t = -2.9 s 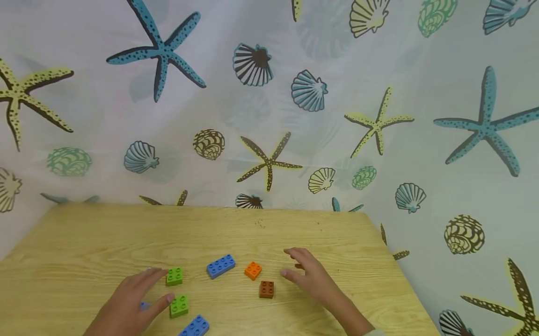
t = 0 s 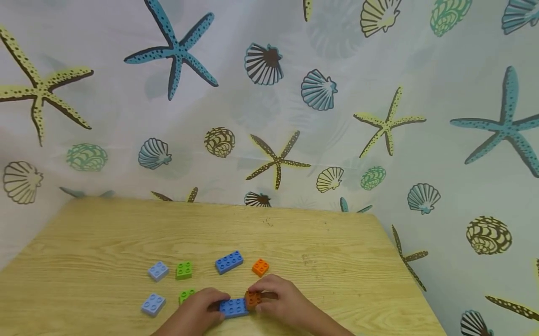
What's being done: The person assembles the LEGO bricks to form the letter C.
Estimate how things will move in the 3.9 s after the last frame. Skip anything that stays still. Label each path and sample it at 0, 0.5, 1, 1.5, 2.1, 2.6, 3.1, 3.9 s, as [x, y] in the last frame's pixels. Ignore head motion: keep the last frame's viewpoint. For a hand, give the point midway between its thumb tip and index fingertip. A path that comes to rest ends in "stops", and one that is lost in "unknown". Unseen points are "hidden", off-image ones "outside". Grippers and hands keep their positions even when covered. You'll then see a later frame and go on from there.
left hand: [220, 294] [221, 292] [221, 290] [220, 293] [220, 292] [190, 284] [160, 288] [159, 292]

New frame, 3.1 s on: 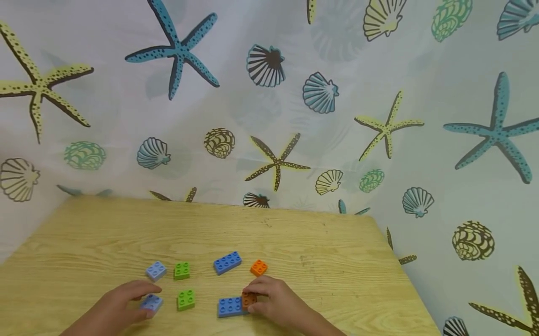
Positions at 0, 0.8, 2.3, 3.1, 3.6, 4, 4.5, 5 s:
light blue square brick: [152, 304] [150, 305] [217, 302] [219, 302] stops
left hand: [158, 288] [157, 291] [217, 288] [218, 290] [211, 283] [191, 279] [185, 282] [187, 285]

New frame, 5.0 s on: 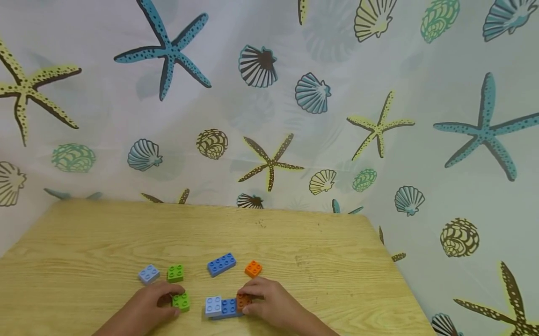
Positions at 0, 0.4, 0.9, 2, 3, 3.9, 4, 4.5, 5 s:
green square brick: [180, 301] [182, 300] [196, 295] [214, 302] stops
left hand: [181, 288] [182, 285] [193, 282] [210, 289] [189, 275] [154, 258] [154, 259] [153, 260] [159, 261]

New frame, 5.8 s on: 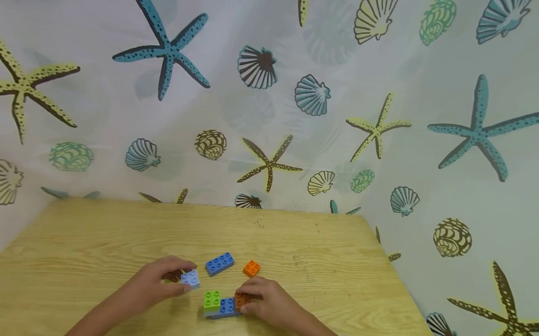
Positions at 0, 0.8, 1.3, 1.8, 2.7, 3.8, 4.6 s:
light blue square brick: [190, 279] [205, 294] [210, 298] [212, 299] [213, 305] stops
left hand: [190, 266] [203, 279] [208, 282] [210, 284] [202, 274] [175, 262] [175, 264]

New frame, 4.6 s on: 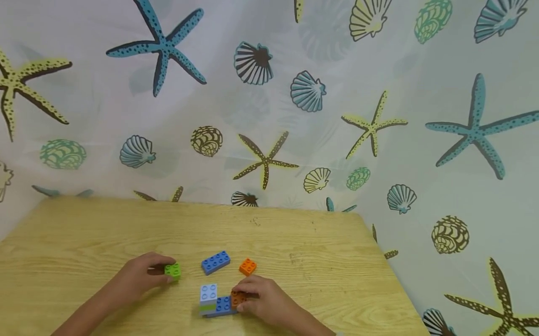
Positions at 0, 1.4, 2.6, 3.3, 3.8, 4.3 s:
green square brick: [173, 271] [209, 287] stops
left hand: [171, 260] [205, 275] stops
right hand: [224, 286] [224, 286] [221, 277] [205, 274] [205, 273] [214, 257]

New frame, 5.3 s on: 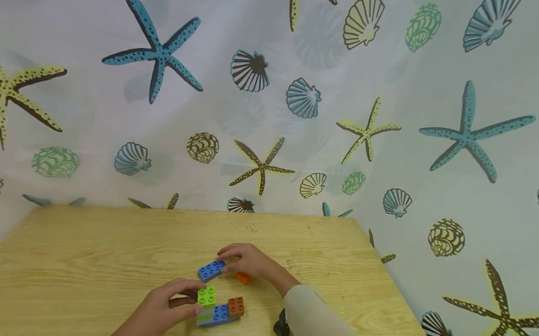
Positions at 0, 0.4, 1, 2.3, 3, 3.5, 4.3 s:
long blue brick: [211, 271] [211, 272] [211, 272] [227, 271] [226, 288] stops
right hand: [210, 255] [207, 258] [206, 261] [218, 264] [217, 279] [215, 281] [213, 283]

